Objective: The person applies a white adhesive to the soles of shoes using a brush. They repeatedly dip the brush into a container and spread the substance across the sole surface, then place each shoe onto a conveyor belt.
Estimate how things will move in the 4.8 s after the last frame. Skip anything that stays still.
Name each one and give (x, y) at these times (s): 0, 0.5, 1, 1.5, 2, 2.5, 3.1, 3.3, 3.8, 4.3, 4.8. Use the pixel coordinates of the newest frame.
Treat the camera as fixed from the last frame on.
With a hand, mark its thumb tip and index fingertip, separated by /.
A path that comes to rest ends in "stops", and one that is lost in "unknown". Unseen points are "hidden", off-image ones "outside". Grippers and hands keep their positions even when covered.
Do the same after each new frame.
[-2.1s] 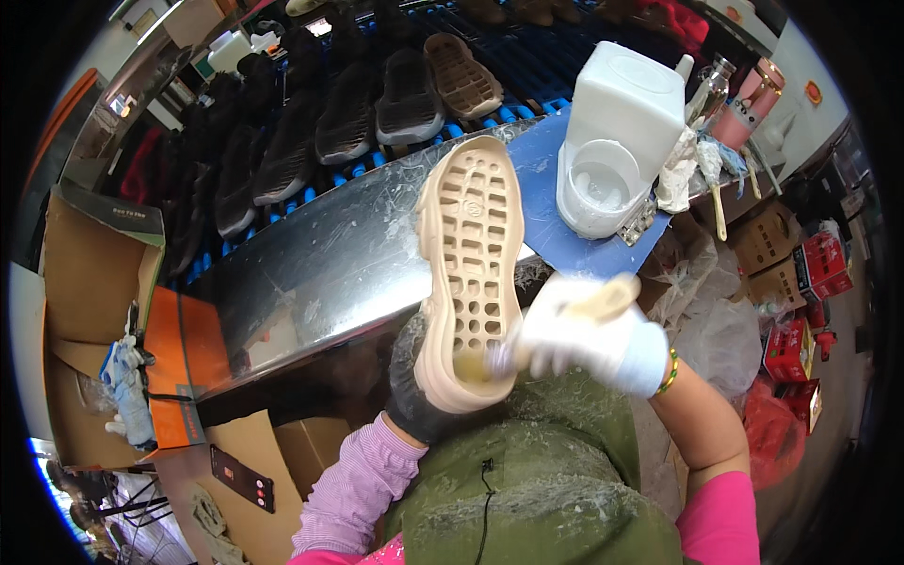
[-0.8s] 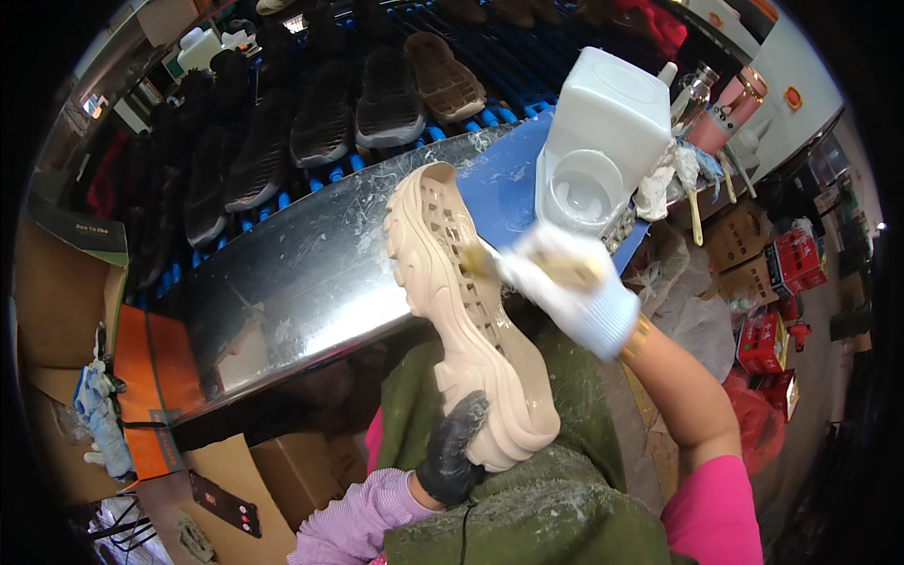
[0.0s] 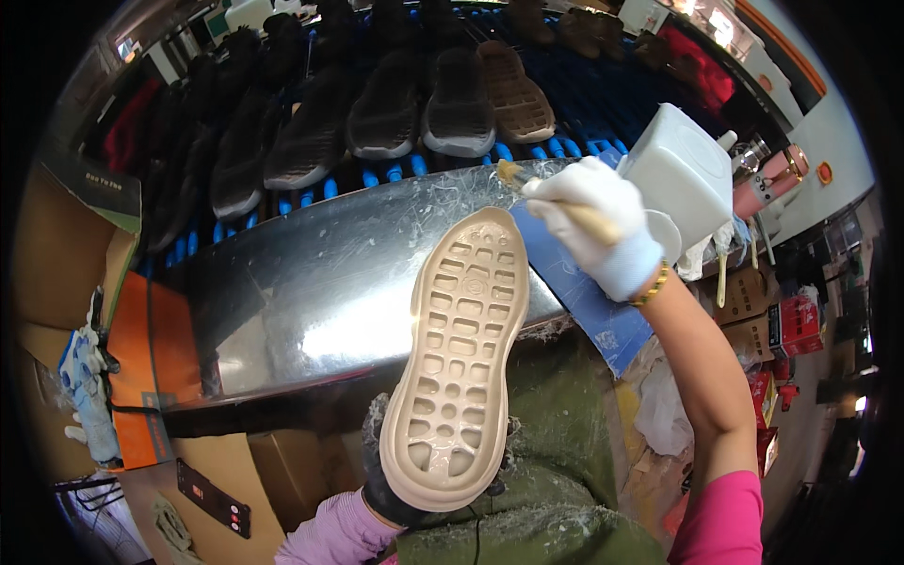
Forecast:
wooden-handled glue brush: (558, 202) (560, 288) (646, 345) (635, 381) (643, 389) (500, 406) (495, 380) (614, 236) (728, 142) (712, 118) (709, 117)
beige shoe sole: (458, 353) (467, 325) (479, 296) (419, 252) (399, 243) (465, 253) (451, 340) (440, 351) (649, 63) outside outside
beige shoe sole: (516, 93) (516, 93) (516, 93) (516, 93) (516, 93) (516, 93) (516, 93) (516, 93) (534, 88) (551, 83) (538, 70)
left hand: (402, 384)/(468, 370) (412, 352)/(487, 352) (442, 395)/(473, 354) (443, 385)/(456, 327) (463, 388)/(466, 318) (467, 397)/(500, 353) (396, 399)/(439, 374) (400, 396)/(448, 375) outside/(730, 40) (572, 130)/(562, 110) (546, 74)/(539, 68)
right hand: (528, 218)/(529, 211) (533, 301)/(541, 298) (619, 329)/(610, 330) (622, 368)/(617, 371) (617, 368)/(617, 359) (498, 435)/(484, 431) (503, 415)/(471, 395) (653, 244)/(596, 229) (708, 103)/(688, 98) (731, 118)/(705, 102) (729, 118)/(706, 103)

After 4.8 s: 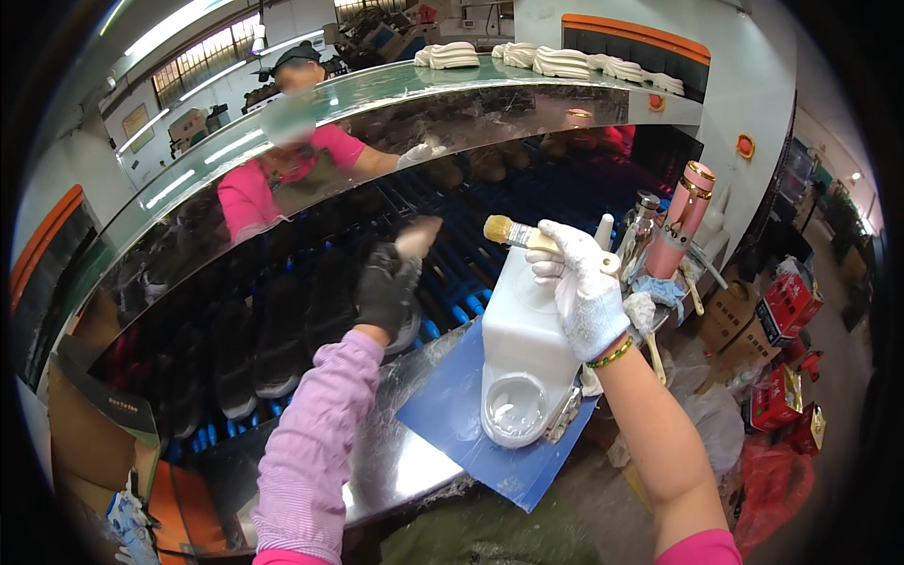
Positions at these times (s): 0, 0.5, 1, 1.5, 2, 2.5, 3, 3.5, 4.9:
wooden-handled glue brush: (548, 243) (557, 248) (548, 403) (453, 444) (396, 495) (411, 529) outside (547, 406) (577, 399)
beige shoe sole: (411, 254) (292, 519) (388, 555) (394, 520) (385, 528) (389, 514) (382, 517) (399, 493) (401, 503)
left hand: (411, 264)/(407, 257) (199, 451)/(191, 428) (362, 545)/(391, 519) (375, 540)/(412, 528) (364, 553)/(407, 540) (371, 539)/(402, 525) (395, 555)/(413, 533) (368, 521)/(401, 503) (377, 545)/(417, 514)
right hand: (566, 233)/(545, 226) (550, 233)/(540, 235) (533, 398)/(536, 397) (456, 428)/(444, 430) (379, 502)/(382, 503) (386, 543)/(391, 545) outside/(411, 564) (540, 395)/(537, 399) (566, 396)/(562, 397)

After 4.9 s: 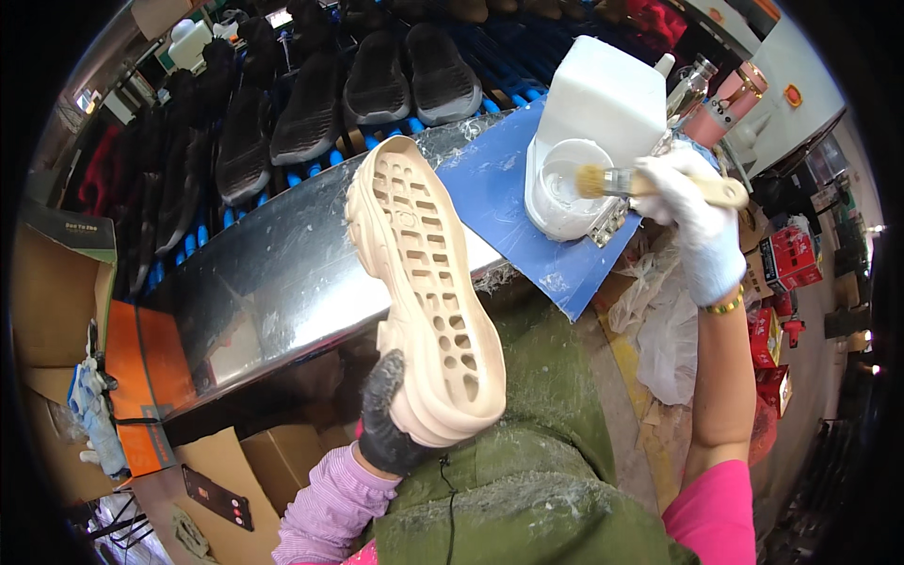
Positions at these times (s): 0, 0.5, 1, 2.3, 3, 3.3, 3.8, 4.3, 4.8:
wooden-handled glue brush: (658, 185) (504, 237) (462, 232) (563, 313) (556, 348) (588, 340) (454, 383) (398, 314) (602, 48)
beige shoe sole: (427, 290) (438, 322) (416, 340) (393, 287) (333, 227) (378, 244) (394, 238) (407, 314) (391, 299)
left hand: (386, 355)/(437, 317) (424, 404)/(463, 375) (377, 380)/(433, 364) (381, 385)/(414, 334) (350, 380)/(394, 342) (385, 398)/(389, 346) (400, 358)/(417, 331) (402, 393)/(403, 335) (342, 344)/(393, 315)
right hand: (649, 175)/(638, 182) (479, 235)/(486, 243) (440, 241)/(442, 242) (527, 323)/(527, 320) (543, 340)/(541, 345) (548, 326)/(547, 331) (449, 415)/(396, 385) (392, 361)/(375, 351) (618, 39)/(580, 33)

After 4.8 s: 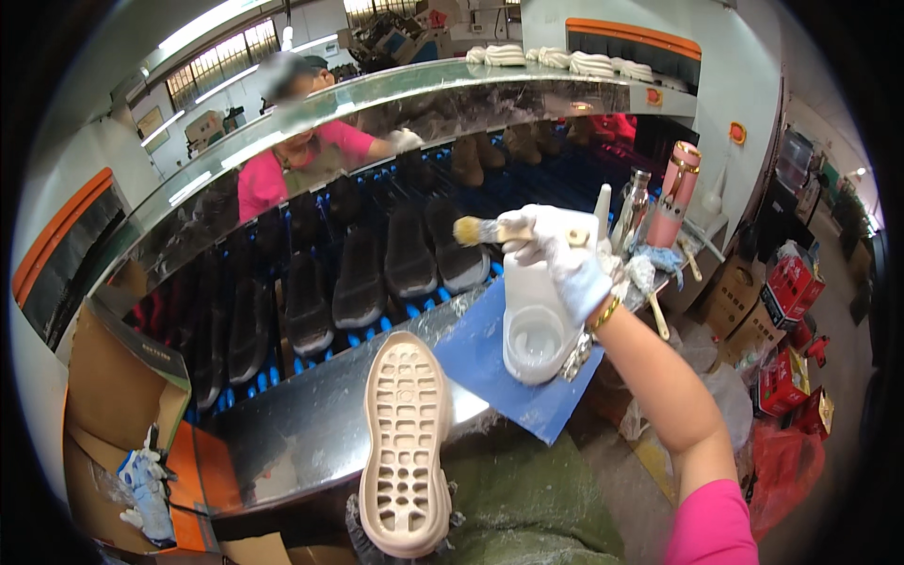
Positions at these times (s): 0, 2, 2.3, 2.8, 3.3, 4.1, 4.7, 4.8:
wooden-handled glue brush: (520, 233) (543, 205) (542, 203) (544, 209) (540, 210) (552, 202) (547, 297) (553, 322)
grey shoe sole: (456, 244) (456, 244) (456, 244) (456, 244) (468, 238) (384, 288) (336, 460) (343, 447)
left hand: (372, 473)/(408, 453) (472, 392)/(460, 346) (423, 351)/(402, 306) (422, 303)/(417, 296) (496, 274)/(474, 249) (383, 328)/(370, 300) (324, 498)/(362, 469) (319, 494)/(360, 463)
right hand: (527, 223)/(505, 224) (546, 194)/(529, 194) (556, 192)/(536, 191) (559, 201)/(540, 197) (555, 204)/(535, 200) (559, 192)/(543, 190) (546, 285)/(538, 282) (543, 308)/(537, 307)

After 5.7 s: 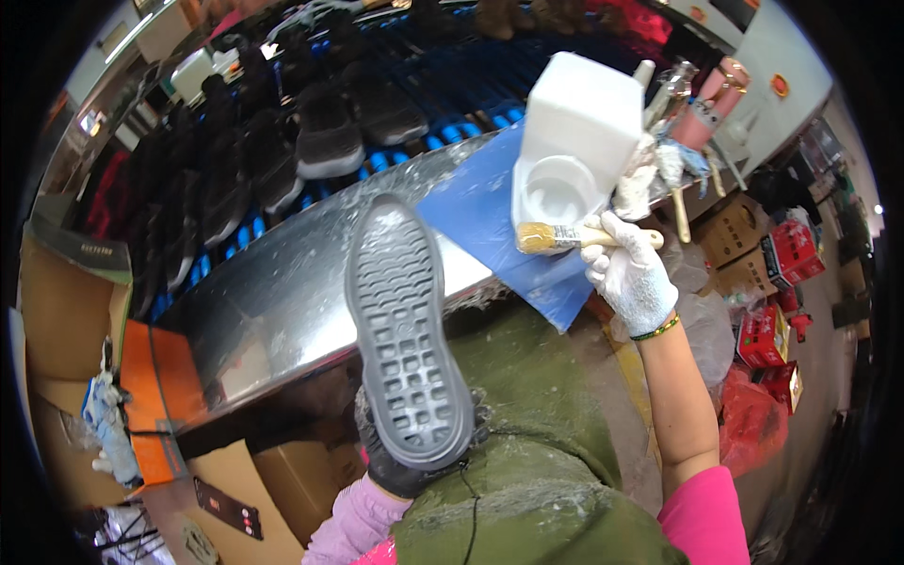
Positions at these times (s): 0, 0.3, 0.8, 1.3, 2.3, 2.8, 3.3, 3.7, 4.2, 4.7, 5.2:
wooden-handled glue brush: (588, 237) (423, 209) (408, 239) (443, 398) (636, 191) (498, 332) (611, 161) (586, 249) (482, 254) (421, 281) (442, 205)
grey shoe sole: (407, 332) (401, 333) (397, 341) (404, 324) (427, 296) (417, 301) (399, 292) (422, 314) (429, 323) (398, 338) (393, 334)
left hand: (356, 378)/(420, 349) (358, 380)/(412, 350) (360, 386)/(411, 360) (391, 383)/(437, 366) (366, 356)/(428, 327) (374, 339)/(426, 312) (364, 347)/(411, 311) (423, 388)/(451, 350) (409, 358)/(460, 338) (356, 356)/(430, 331) (352, 344)/(429, 320)
right hand: (609, 212)/(587, 216) (409, 206)/(408, 219) (391, 243)/(394, 249) (428, 397)/(433, 395) (621, 175)/(606, 184) (489, 363)/(490, 353) (579, 163)/(577, 166) (595, 218)/(580, 218) (459, 258)/(470, 264) (414, 279)/(418, 277) (423, 213)/(432, 212)

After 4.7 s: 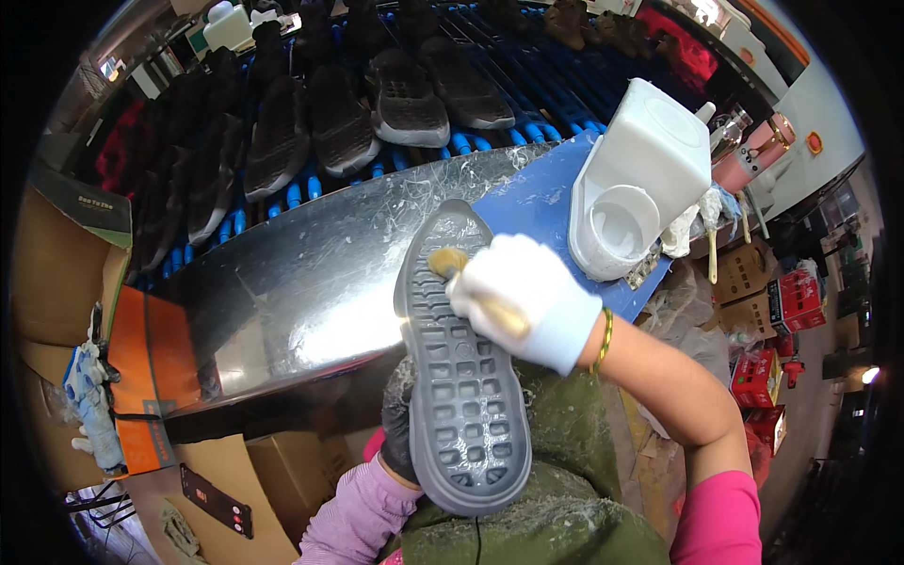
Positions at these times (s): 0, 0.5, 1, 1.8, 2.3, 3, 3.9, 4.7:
wooden-handled glue brush: (477, 291) (522, 215) (566, 332) (591, 273) (661, 354) (699, 103) (669, 76) (682, 88)
grey shoe sole: (462, 356) (458, 349) (433, 261) (416, 259) (440, 289) (470, 364) (425, 333) hidden
dark grey shoe sole: (466, 86) (466, 86) (466, 86) (466, 86) (466, 86) (466, 86) (466, 86) (539, 71)
left hand: (395, 364)/(477, 345) (393, 350)/(476, 333) (400, 283)/(457, 256) (377, 301)/(451, 265) (394, 324)/(486, 294) (416, 377)/(492, 350) (366, 384)/(429, 352) (580, 121)/(586, 116)
right hand: (470, 288)/(474, 285) (501, 220)/(507, 220) (565, 315)/(568, 312) (576, 271)/(572, 268) (665, 381)/(611, 349) (626, 156)/(631, 140) (685, 52)/(651, 58) (700, 83)/(678, 69)

